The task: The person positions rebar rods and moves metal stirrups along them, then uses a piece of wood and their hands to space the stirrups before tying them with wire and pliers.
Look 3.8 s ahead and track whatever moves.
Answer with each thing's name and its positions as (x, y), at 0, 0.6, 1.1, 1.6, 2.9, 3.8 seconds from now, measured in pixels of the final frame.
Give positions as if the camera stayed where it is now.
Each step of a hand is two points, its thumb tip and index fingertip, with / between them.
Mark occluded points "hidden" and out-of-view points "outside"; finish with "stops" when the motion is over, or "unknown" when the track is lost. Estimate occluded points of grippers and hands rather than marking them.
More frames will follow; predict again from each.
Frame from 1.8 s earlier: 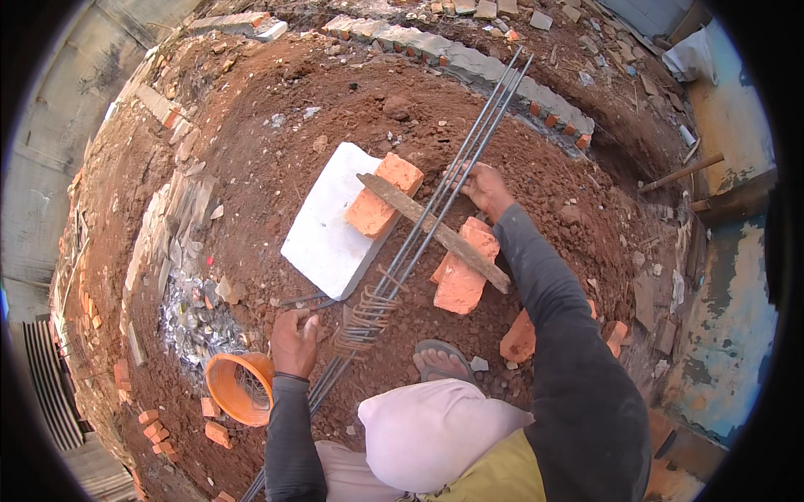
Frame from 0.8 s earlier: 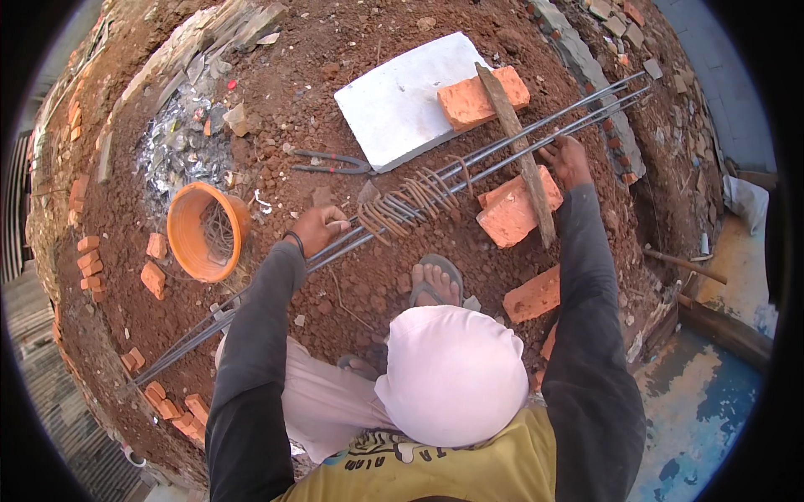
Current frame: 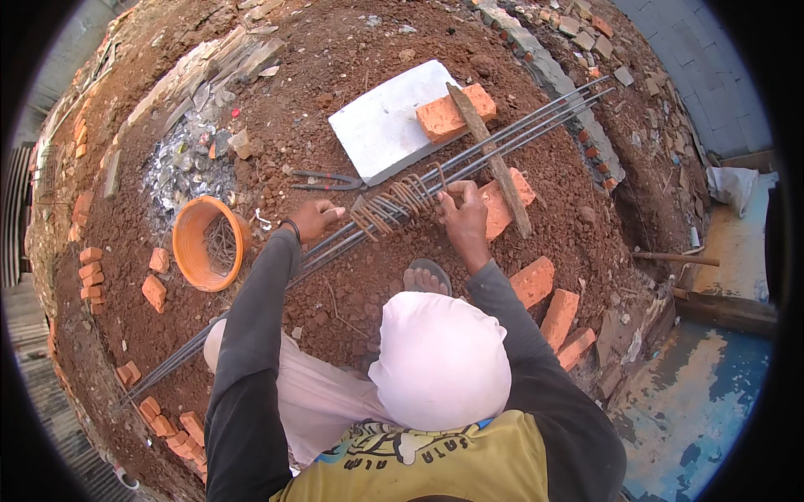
single rusty square stirrup: (440, 177) (448, 177) (456, 175) (455, 174) (466, 149) (466, 149)
large bunch of rusty stirrups: (391, 206) (389, 207) (401, 205) (401, 205) (406, 195) (345, 230)
left hand: (341, 213)/(336, 222) (361, 203)/(346, 215) (447, 165)/(432, 168) (448, 166)/(431, 170) (414, 220)/(392, 177) (420, 212)/(408, 177)
right hand: (442, 193)/(448, 192) (452, 188)/(455, 189) (456, 190)/(461, 189) (461, 187)/(465, 186) (426, 205)/(428, 207) (432, 198)/(440, 198)

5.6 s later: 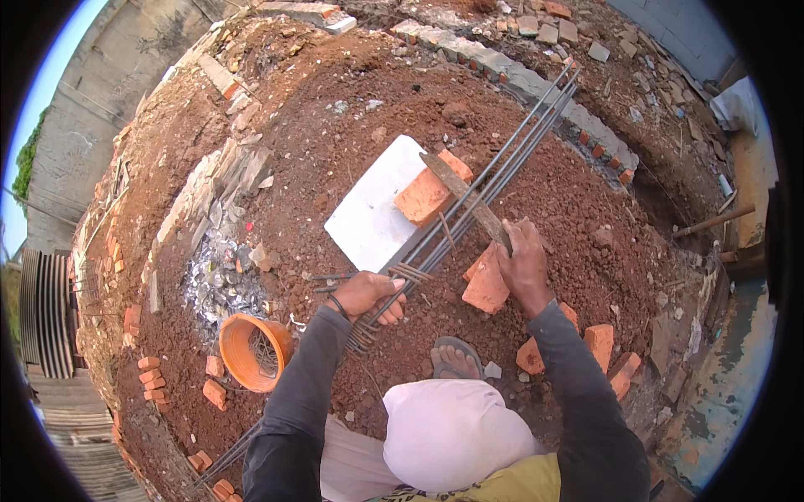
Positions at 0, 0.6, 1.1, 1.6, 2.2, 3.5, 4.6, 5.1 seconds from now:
bundle of long steel rebar rods: (357, 331) (367, 328) (370, 328) (372, 325) (376, 327) (364, 331) (376, 326) (325, 363)
flat wooden stick: (469, 200) (545, 265) (440, 174) (437, 182) (523, 95) (561, 154) (557, 236) (469, 187)
single rusty square stirrup: (446, 230) (446, 230) hidden hidden (549, 137) (541, 135) stops
left hand: (403, 281)/(401, 300) (414, 270)/(411, 287) (415, 273)/(413, 289) (411, 275)/(410, 289) (414, 284)/(411, 297) (411, 284)/(408, 293) (409, 282)/(406, 293) (416, 272)/(415, 282)
right hand: (504, 247)/(511, 222) (533, 322)/(549, 300) (465, 233)/(479, 224) (477, 227)/(485, 214) (549, 147)/(558, 139) (552, 211)/(563, 197) (558, 284)/(572, 264) (495, 233)/(500, 210)

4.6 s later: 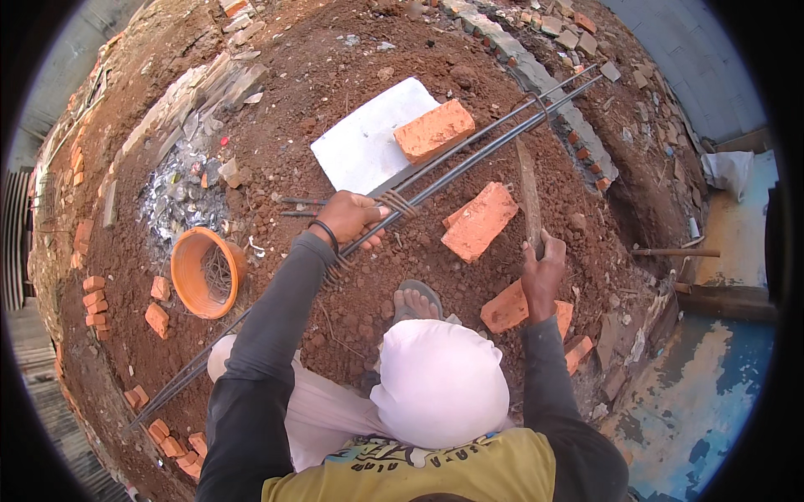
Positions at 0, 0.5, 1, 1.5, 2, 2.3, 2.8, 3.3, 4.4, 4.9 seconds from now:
bundle of long steel rebar rods: (342, 254) (280, 292) (268, 305) (213, 348) stops
flat wooden stick: (530, 201) (455, 140) (456, 131) (477, 124) stops
tangled clump of thin stirrups: hidden hidden hidden hidden hidden hidden (172, 289) (134, 261) (226, 200) (229, 192)
left hand: (386, 210)/(380, 222) (391, 205)/(387, 216) (384, 208)/(376, 209) (111, 303)/(111, 294) (189, 308)/(185, 305) (198, 319)/(188, 315) (207, 299)/(202, 297) (203, 307)/(197, 306) (186, 312)/(177, 303) (176, 315)/(170, 307)
right hand: (526, 244)/(540, 229) (473, 185)/(481, 165) (484, 176)/(492, 157) (332, 155)/(329, 140) (216, 256)/(210, 248) (224, 274)/(219, 276) (231, 256)/(224, 263) (209, 191)/(214, 193) (295, 140)/(299, 136) (301, 124)/(305, 119)

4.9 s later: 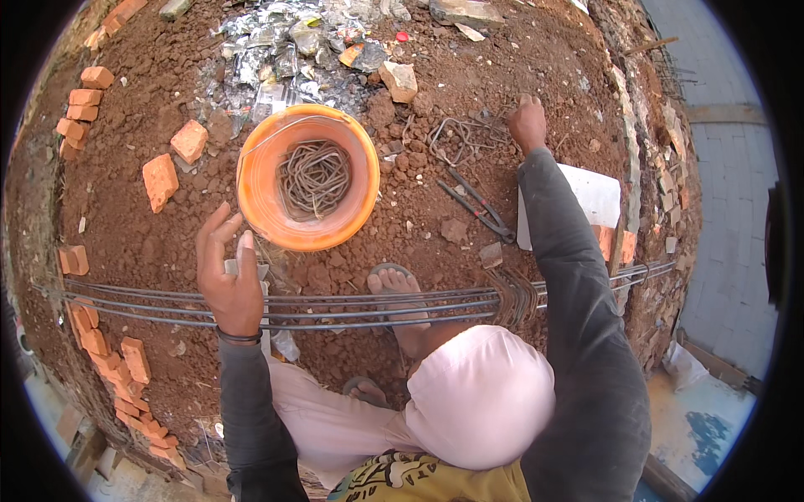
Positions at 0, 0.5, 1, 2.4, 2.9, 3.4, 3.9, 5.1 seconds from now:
stack of square metal stirrups: hidden (296, 231) (322, 214) (181, 314) (195, 282) (230, 254) (196, 289) (221, 272)
left hand: (248, 238)/(241, 218) (304, 240)/(299, 221) (322, 199)/(341, 209) (165, 314)/(179, 293) (204, 269)/(210, 255) (222, 236)/(225, 224) (177, 274)/(180, 263) (238, 281)/(221, 281)
right hand: (511, 114)/(515, 111) (457, 129)/(455, 139) (337, 222)/(336, 209) (322, 155)/(310, 143) (313, 142)/(313, 146) (431, 123)/(429, 129) (327, 179)/(334, 167) (268, 278)/(257, 256)

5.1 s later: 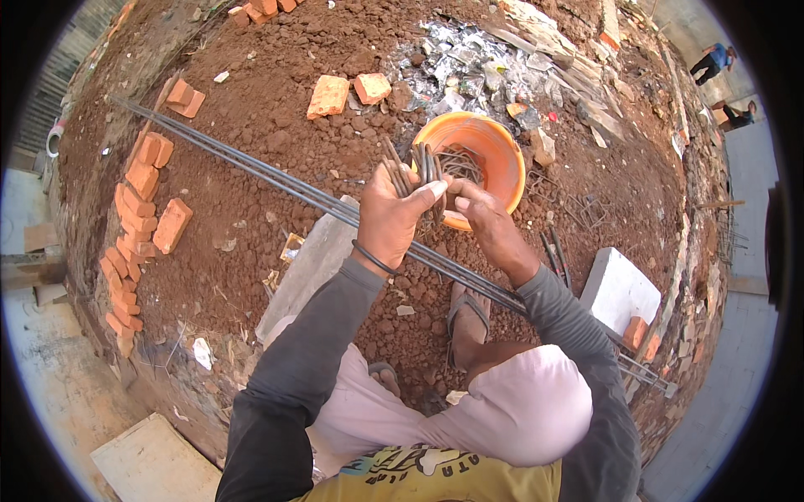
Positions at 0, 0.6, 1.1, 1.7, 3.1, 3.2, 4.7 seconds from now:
stack of square metal stirrups: (416, 176) (432, 175) (397, 186) (359, 188) (450, 143) (446, 139) (392, 117)
single square metal stirrup: hidden hidden hidden hidden (753, 251) (753, 253) (724, 184)
left hand: (440, 186)/(419, 179) (420, 167)/(439, 163) (383, 169)/(397, 162) (343, 182)/(360, 169) (447, 119)/(460, 120) (451, 117)/(462, 117) (392, 85)/(404, 93)
right hand: (455, 202)/(439, 187) (455, 177)/(440, 171) (453, 182)/(450, 168) (453, 175)/(459, 176) (751, 262)/(746, 257) (760, 262)/(755, 256) (721, 208)/(714, 197)

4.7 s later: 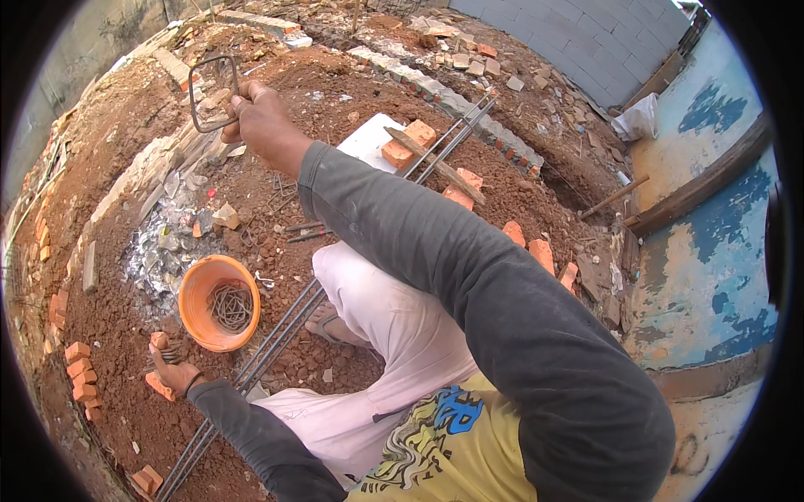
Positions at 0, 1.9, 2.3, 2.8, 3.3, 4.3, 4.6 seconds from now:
stack of square metal stirrups: (171, 354) (186, 322) (195, 315) (211, 300) (181, 313) (196, 326) (190, 318)
single square metal stirrup: (215, 94) (247, 90) (223, 190) (233, 265) (218, 273) (190, 289) (187, 299)
left hand: (150, 348)/(157, 340) (182, 312)/(184, 305) (190, 305)/(193, 293) (196, 290)/(199, 284) (199, 297)/(195, 294) (182, 312)/(180, 296) (175, 315)/(180, 291)
right hand: (233, 99)/(229, 102) (257, 98)/(255, 103) (237, 182)/(244, 181) (259, 268)/(252, 265) (199, 290)/(180, 283) (183, 272)/(192, 263) (189, 291)/(198, 283)

